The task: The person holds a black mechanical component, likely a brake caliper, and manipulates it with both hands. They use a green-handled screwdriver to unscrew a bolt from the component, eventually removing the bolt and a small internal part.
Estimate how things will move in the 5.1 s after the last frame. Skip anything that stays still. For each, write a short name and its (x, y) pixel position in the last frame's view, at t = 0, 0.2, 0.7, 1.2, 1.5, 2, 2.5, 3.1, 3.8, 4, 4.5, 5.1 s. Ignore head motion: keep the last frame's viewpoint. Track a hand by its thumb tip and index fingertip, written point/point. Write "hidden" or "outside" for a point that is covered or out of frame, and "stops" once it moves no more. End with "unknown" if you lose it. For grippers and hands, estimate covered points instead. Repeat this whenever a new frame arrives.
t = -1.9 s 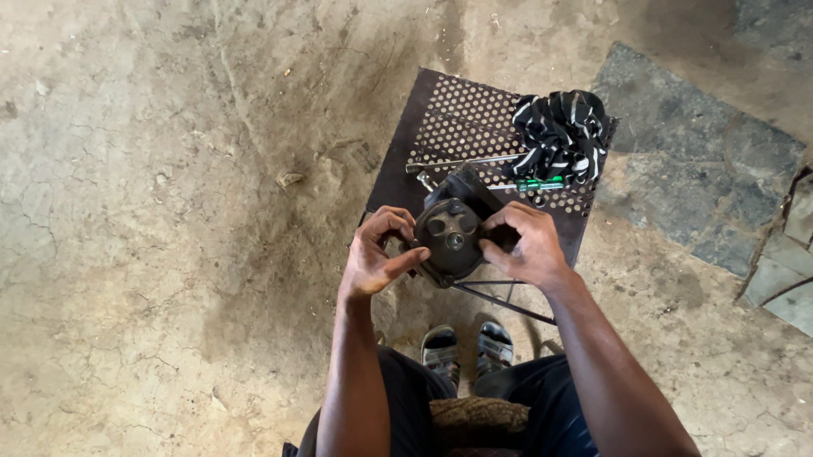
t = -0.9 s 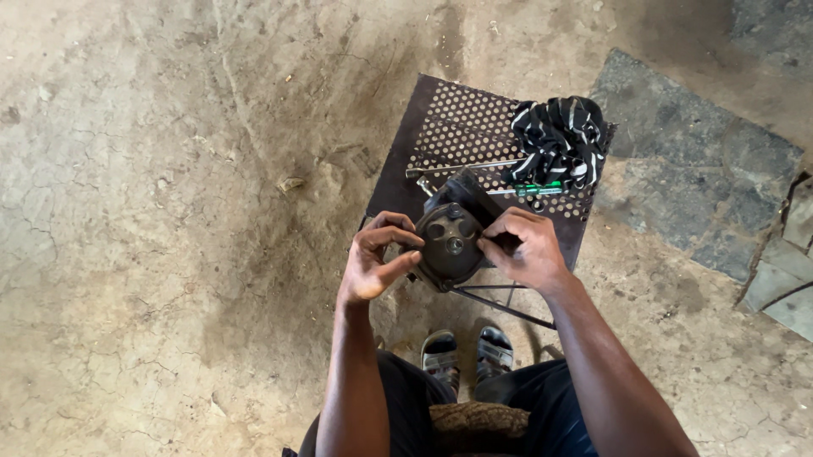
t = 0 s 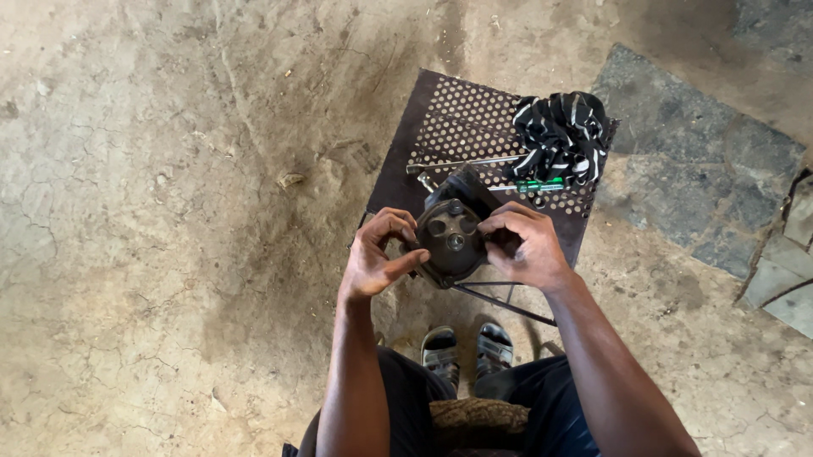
dark steel bolt: (484, 235) (486, 234) (485, 237) (486, 237) (485, 235) (483, 237) (486, 235) (485, 236) (509, 203) (504, 204) (479, 221) hidden
dark steel bolt: (413, 245) (413, 244) (414, 245) (413, 246) (412, 244) (415, 247) (416, 246) (414, 246) (400, 227) (400, 221) (439, 224) hidden
left hand: (427, 256)/(415, 238) (416, 258)/(421, 234) (425, 257)/(415, 238) (425, 258)/(415, 241) (419, 258)/(421, 235) (425, 260)/(419, 238) (423, 258)/(420, 237) (423, 258)/(419, 240) (411, 233)/(403, 214) (405, 230)/(397, 208) (442, 236)/(431, 223) (454, 237)/(446, 218)
right hand: (489, 244)/(487, 230) (488, 231)/(499, 228) (487, 245)/(491, 234) (487, 243)/(489, 236) (481, 239)/(501, 233) (482, 246)/(488, 231) (483, 242)/(490, 232) (484, 240)/(491, 233) (512, 214)/(516, 192) (518, 216)/(512, 192) (492, 229)/(490, 213) (520, 208)/(523, 203)

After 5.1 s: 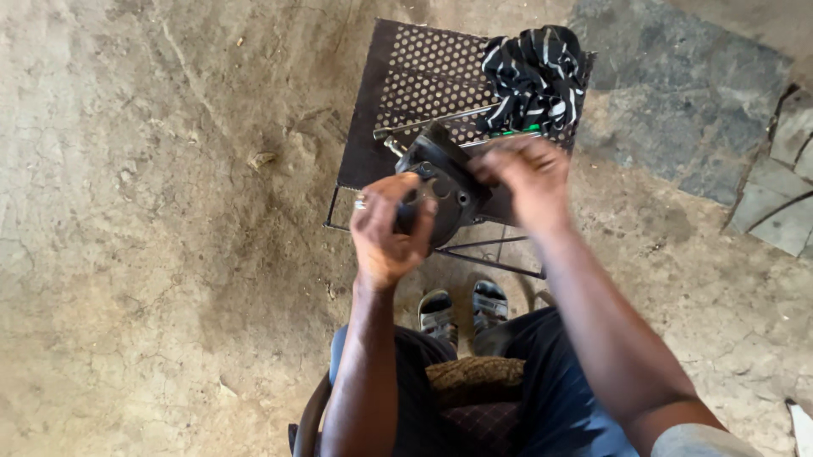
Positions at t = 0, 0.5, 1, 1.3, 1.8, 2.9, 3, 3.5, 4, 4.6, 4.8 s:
black cloth with white stripes: (535, 79) (518, 79) (470, 50) (392, 82) stops
dark steel bolt: hidden hidden hidden hidden (521, 82) (538, 114) (536, 134) (534, 143) (513, 146) stops
dark steel bolt: hidden hidden hidden hidden (543, 87) hidden hidden hidden (551, 145) (534, 148) (534, 150)
left hand: (424, 199)/(411, 179) (378, 191)/(367, 174) (379, 189)/(370, 175) (374, 190)/(365, 175) (379, 190)/(371, 176) (379, 189)/(373, 175) (380, 188)/(374, 174) (384, 190)/(377, 176) (398, 198)/(393, 178) stops
right hand: (493, 156)/(495, 151) (521, 89)/(526, 76) (486, 20)/(497, 11) (410, 71)/(410, 60) (545, 63)/(536, 67) (539, 123)/(541, 115) (541, 137)/(544, 130) (544, 144)/(538, 136) (553, 143)/(553, 132) (535, 155)/(538, 145) (534, 155)/(537, 145)

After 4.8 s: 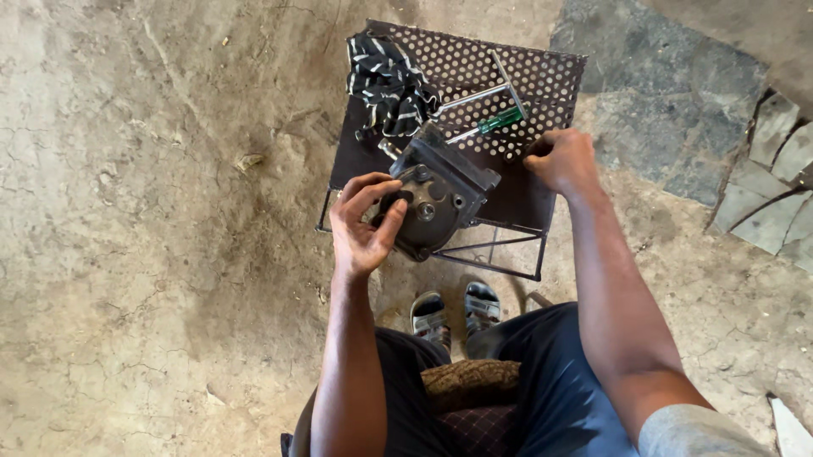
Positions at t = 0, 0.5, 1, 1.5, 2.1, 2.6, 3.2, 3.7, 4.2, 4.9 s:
black metal mechanical housing: (436, 194) (436, 194) (421, 193) (423, 192) (426, 191) (426, 193) (421, 190) (420, 188) (421, 185) (421, 192)
dark steel bolt: (422, 174) (422, 174) (413, 166) (417, 163) stops
left hand: (399, 202)/(394, 182) (390, 194)/(386, 180) (396, 202)/(389, 183) (404, 226)/(398, 209) (423, 263)/(427, 236) (435, 262)/(428, 240) (429, 250)/(427, 237) (431, 250)/(427, 234) (433, 244)/(426, 231) (443, 253)/(429, 236)
right hand: (530, 158)/(532, 149) (452, 158)/(457, 150) (413, 167)/(425, 159) (418, 173)/(423, 152) (419, 170)/(429, 157) (424, 171)/(424, 153) (418, 170)/(418, 154) (417, 167)/(418, 152) (417, 163)/(418, 149) (419, 171)/(420, 154)

